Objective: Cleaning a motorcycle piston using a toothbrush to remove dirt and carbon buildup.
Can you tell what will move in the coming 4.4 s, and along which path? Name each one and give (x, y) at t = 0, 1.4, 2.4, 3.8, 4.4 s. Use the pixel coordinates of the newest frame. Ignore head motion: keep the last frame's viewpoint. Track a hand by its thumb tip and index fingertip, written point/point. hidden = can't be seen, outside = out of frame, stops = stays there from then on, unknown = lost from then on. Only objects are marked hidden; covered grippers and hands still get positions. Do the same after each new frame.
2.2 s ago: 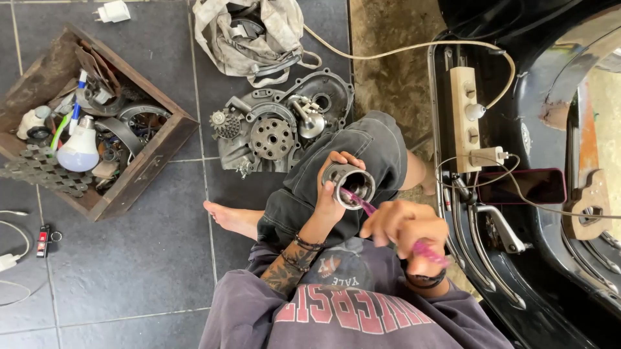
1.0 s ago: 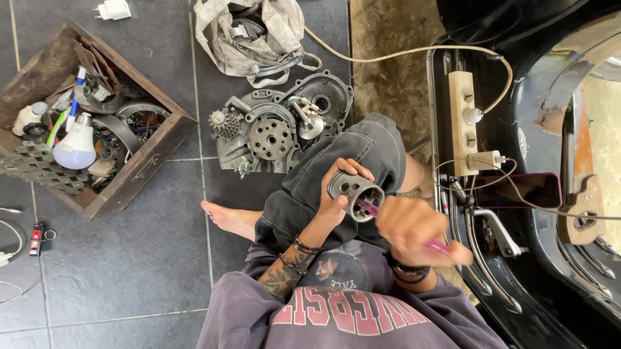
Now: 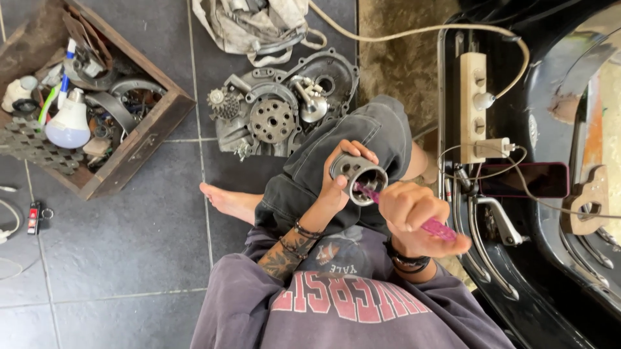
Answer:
pink toothbrush: (405, 211) (436, 181) (446, 189) (469, 183) (450, 180)
left hand: (341, 183)/(357, 158) (359, 185)/(362, 155) (365, 185)/(362, 153) (359, 183)/(364, 152) (350, 180)/(360, 152)
right hand: (471, 241)/(416, 235) (471, 184)/(452, 154) (495, 216)/(463, 186) (532, 216)/(496, 184) (495, 197)/(474, 179)

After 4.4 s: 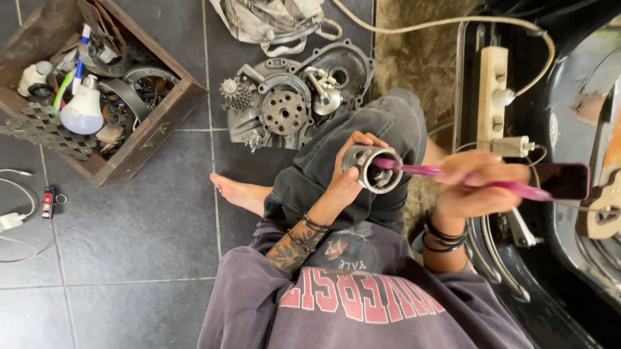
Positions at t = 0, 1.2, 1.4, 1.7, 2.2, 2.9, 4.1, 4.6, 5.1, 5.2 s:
gray metal piston: (373, 167) (360, 149) (361, 150) (365, 157) (355, 150) (362, 147) stops
pink toothbrush: (462, 178) (503, 210) (468, 160) (409, 166) (404, 189) (394, 192) (395, 188) (384, 199) (383, 195) (388, 192)
left hand: (358, 174)/(369, 146) (328, 145)/(360, 127) (328, 146)/(363, 124) (339, 171)/(364, 120) (318, 152)/(379, 131) (336, 153)/(354, 128) (333, 157)/(351, 131) (320, 145)/(358, 127) (326, 148)/(351, 128) (326, 148)/(350, 127)
right hand: (508, 198)/(487, 178) (543, 189)/(592, 212) (512, 202)/(506, 186) (420, 209)/(416, 196) (401, 211)/(384, 199) (397, 204)/(399, 188) (399, 196)/(399, 182) (386, 206)/(388, 195) (385, 202)/(387, 191) (389, 200)/(391, 188)

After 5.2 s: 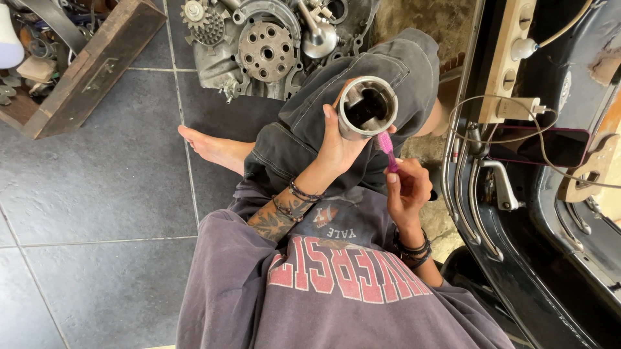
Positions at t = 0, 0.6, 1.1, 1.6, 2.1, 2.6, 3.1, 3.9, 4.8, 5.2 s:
gray metal piston: (367, 108) (376, 130) (365, 137) (374, 152) (370, 256) (326, 195) (249, 159) (265, 120) (267, 136) (267, 136)
pink toothbrush: (391, 161) (401, 168) (407, 178) (453, 183) (527, 181) (447, 153) (380, 179) (315, 162) (328, 165) (338, 158)
left hand: (324, 105)/(354, 80) (344, 137)/(377, 100) (338, 154)/(367, 106) (356, 185)/(369, 89) (356, 310)/(362, 198) (296, 240)/(301, 122) (189, 200)/(235, 101) (207, 95)/(238, 70) (222, 121)/(242, 89) (227, 120)/(243, 94)
right hand: (392, 170)/(396, 156) (400, 180)/(403, 166) (407, 188)/(412, 175) (466, 213)/(459, 200) (540, 240)/(535, 206) (483, 187)/(458, 169) (393, 201)/(396, 173) (332, 177)/(321, 168) (334, 174)/(324, 156) (345, 170)/(336, 152)

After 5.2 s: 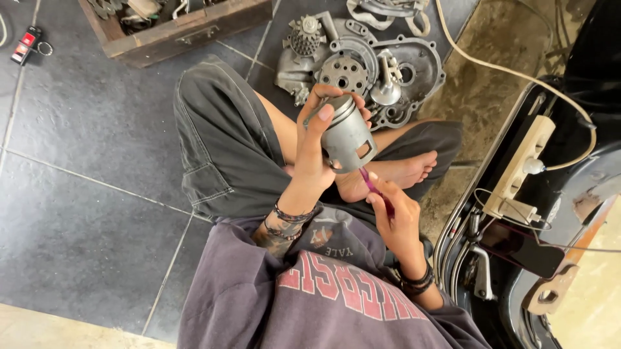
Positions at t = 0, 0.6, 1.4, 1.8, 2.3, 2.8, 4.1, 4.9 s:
gray metal piston: (343, 133) (349, 104) (354, 132) (354, 131) (344, 104) (339, 126) (336, 185) (315, 115)
pink toothbrush: (369, 181) (408, 172) (375, 176) (374, 176) (396, 182) (400, 192) (377, 222) (354, 161)
left hand: (326, 107)/(338, 97) (336, 107)/(327, 55) (356, 140)/(359, 86) (351, 126)/(358, 101) (333, 105)/(341, 69) (321, 119)/(348, 89) (346, 225)/(340, 147) (321, 145)/(315, 81)
right hand: (370, 193)/(369, 175) (407, 192)/(416, 173) (376, 192)/(381, 162) (375, 193)/(377, 166) (399, 205)/(402, 176) (400, 213)/(407, 188) (385, 234)/(379, 205) (358, 179)/(356, 151)

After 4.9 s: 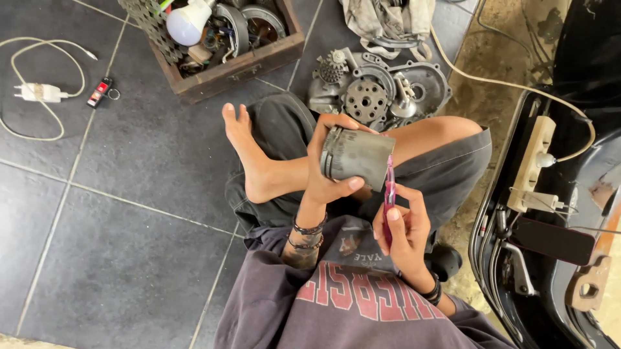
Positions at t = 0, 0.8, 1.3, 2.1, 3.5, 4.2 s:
gray metal piston: (357, 158) (383, 128) (381, 144) (414, 162) (414, 167) (406, 148)
pink toothbrush: (389, 192) (398, 180) (419, 198) (435, 194) (437, 196) (456, 190)
left hand: (366, 184)/(353, 129) (393, 146)/(380, 101) (362, 138)/(388, 125) (407, 129)/(415, 148) (407, 140)/(417, 155) (395, 153)/(405, 119)
right hand: (396, 208)/(390, 183) (400, 202)/(402, 175) (430, 213)/(421, 190) (446, 198)/(435, 186) (445, 197)/(440, 191) (469, 198)/(450, 183)

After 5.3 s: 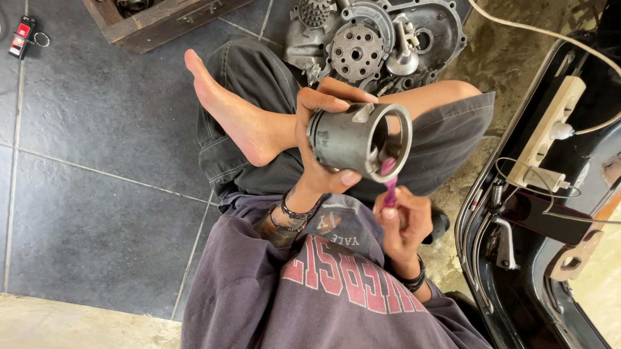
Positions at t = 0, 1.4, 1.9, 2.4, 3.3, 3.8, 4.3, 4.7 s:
gray metal piston: (360, 142) (354, 145) (358, 145) (357, 137) (358, 100) (368, 103) (373, 111) (375, 110)
pink toothbrush: (391, 189) (378, 201) (389, 191) (373, 200) (424, 167) (380, 184) (401, 172) (395, 174)
left hand: (365, 180)/(343, 112) (360, 191)/(340, 118) (361, 185)/(339, 115) (352, 177)/(336, 107) (335, 121)/(332, 81) (349, 125)/(346, 81) (364, 140)/(351, 79) (378, 141)/(362, 81)
right hand: (390, 208)/(392, 191) (377, 215)/(379, 204) (389, 207)/(391, 193) (372, 213)/(375, 200) (418, 183)/(421, 168) (378, 189)/(379, 178) (408, 179)/(399, 162) (393, 187)/(399, 177)

